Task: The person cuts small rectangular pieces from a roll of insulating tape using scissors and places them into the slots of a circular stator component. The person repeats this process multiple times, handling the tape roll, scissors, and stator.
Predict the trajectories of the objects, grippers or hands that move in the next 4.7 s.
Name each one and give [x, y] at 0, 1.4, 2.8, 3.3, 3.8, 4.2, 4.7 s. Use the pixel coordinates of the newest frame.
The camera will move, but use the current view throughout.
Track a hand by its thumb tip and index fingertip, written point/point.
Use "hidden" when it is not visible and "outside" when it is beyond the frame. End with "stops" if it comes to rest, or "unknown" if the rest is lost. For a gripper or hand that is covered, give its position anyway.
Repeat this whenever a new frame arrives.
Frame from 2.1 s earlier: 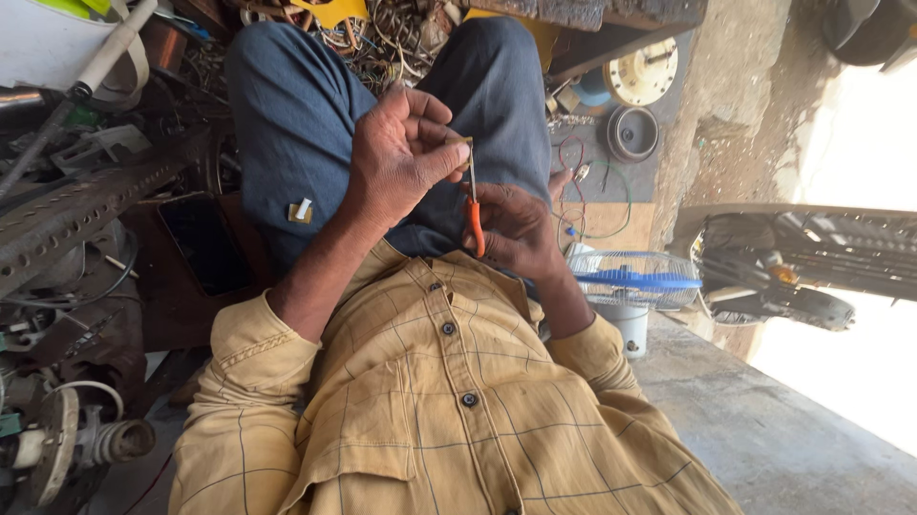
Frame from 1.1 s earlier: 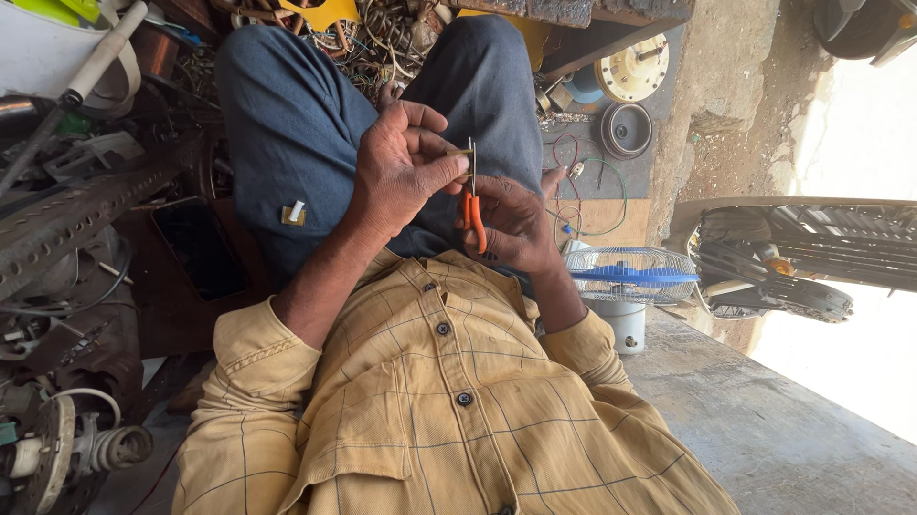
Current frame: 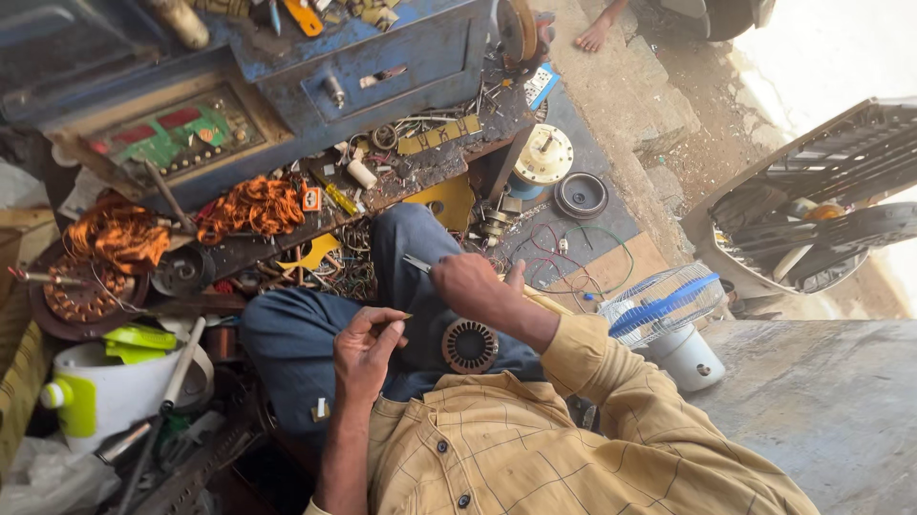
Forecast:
circular slotted metal stator: [470, 346] [470, 346] [472, 314] [446, 296] [439, 298] [448, 315] [455, 320]
small yellowish insulating tape piece: [403, 318] [433, 341] [440, 323] [444, 309] [439, 307] hidden hidden
left hand: [401, 325]/[402, 315] [430, 353]/[429, 343] [430, 333]/[429, 324] [439, 314]/[435, 310] [434, 311]/[431, 308] [439, 330]/[435, 331] [441, 338]/[445, 333]
right hand: [445, 285]/[448, 282] [443, 341]/[443, 333] [503, 293]/[492, 281] [493, 290]/[455, 273] [481, 295]/[452, 279] [476, 316]/[455, 292] [480, 318]/[457, 294]

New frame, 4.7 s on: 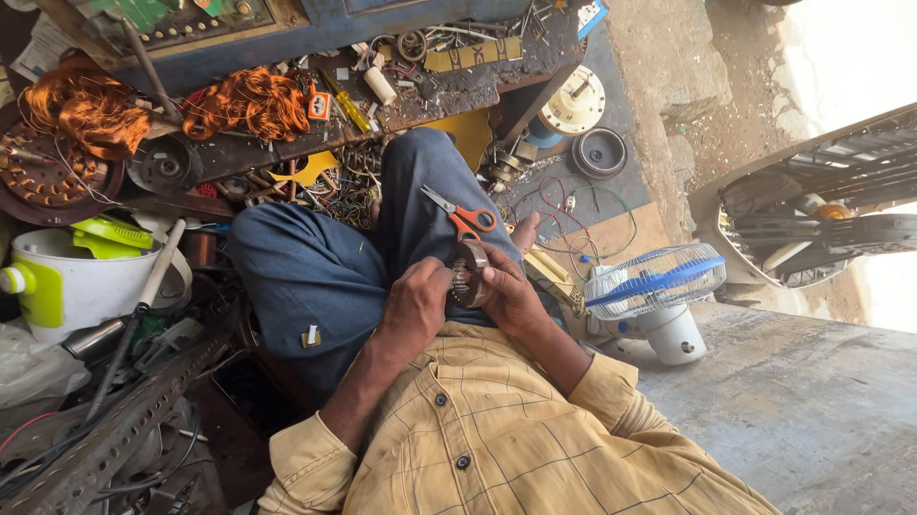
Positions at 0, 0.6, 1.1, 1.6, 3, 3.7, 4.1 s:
circular slotted metal stator: [468, 273] [469, 277] [471, 255] [470, 252] [463, 246] [454, 244] [481, 245]
left hand: [445, 286]/[450, 282] [448, 279]/[447, 274] [437, 271]/[436, 255] [445, 264]/[439, 258] [465, 291]/[449, 258] [463, 280]/[448, 257] [441, 259]/[440, 255]
right hand: [489, 272]/[466, 243] [487, 275]/[467, 247] [501, 255]/[476, 223] [501, 250]/[463, 223] [491, 244]/[472, 223] [464, 256]/[462, 223] [475, 253]/[473, 219]

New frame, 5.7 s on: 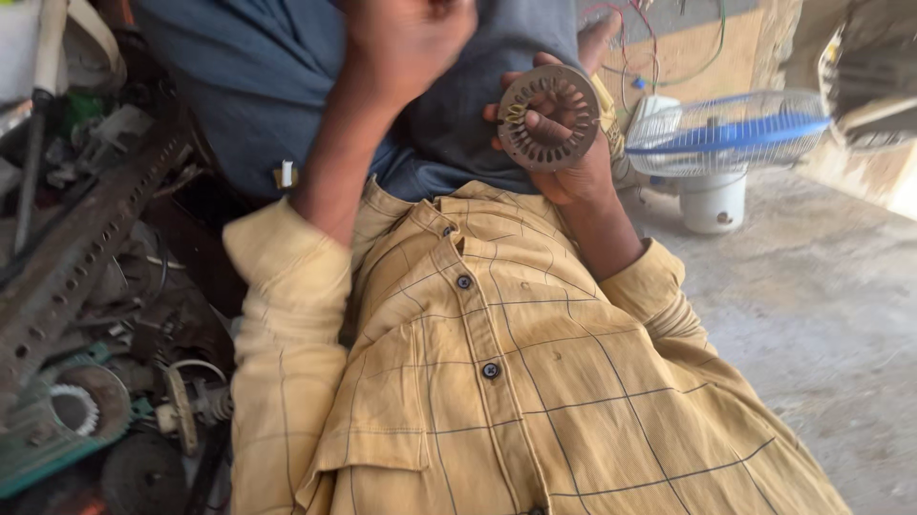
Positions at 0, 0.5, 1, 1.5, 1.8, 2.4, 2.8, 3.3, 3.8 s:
orange-handled scissors: hidden [426, 77] [382, 58] [415, 89] [431, 91] [447, 103] [447, 83] [458, 94] [356, 3]
circular slotted metal stator: [549, 117] [546, 108] [549, 106] [541, 102] [547, 102] [545, 104] [530, 107] [537, 113] [547, 120]
small yellowish insulating tape piece: [516, 113] [514, 99] [517, 98] [510, 89] [515, 97] [514, 97] hidden hidden hidden
left hand: [450, 2]/[439, 17] [451, 97]/[440, 61] [440, 92]/[424, 54] [468, 91]/[464, 76] [484, 94]/[479, 82] [494, 102]/[490, 93] [494, 95]/[488, 86] [497, 100]/[495, 90] [401, 43]/[405, 21]

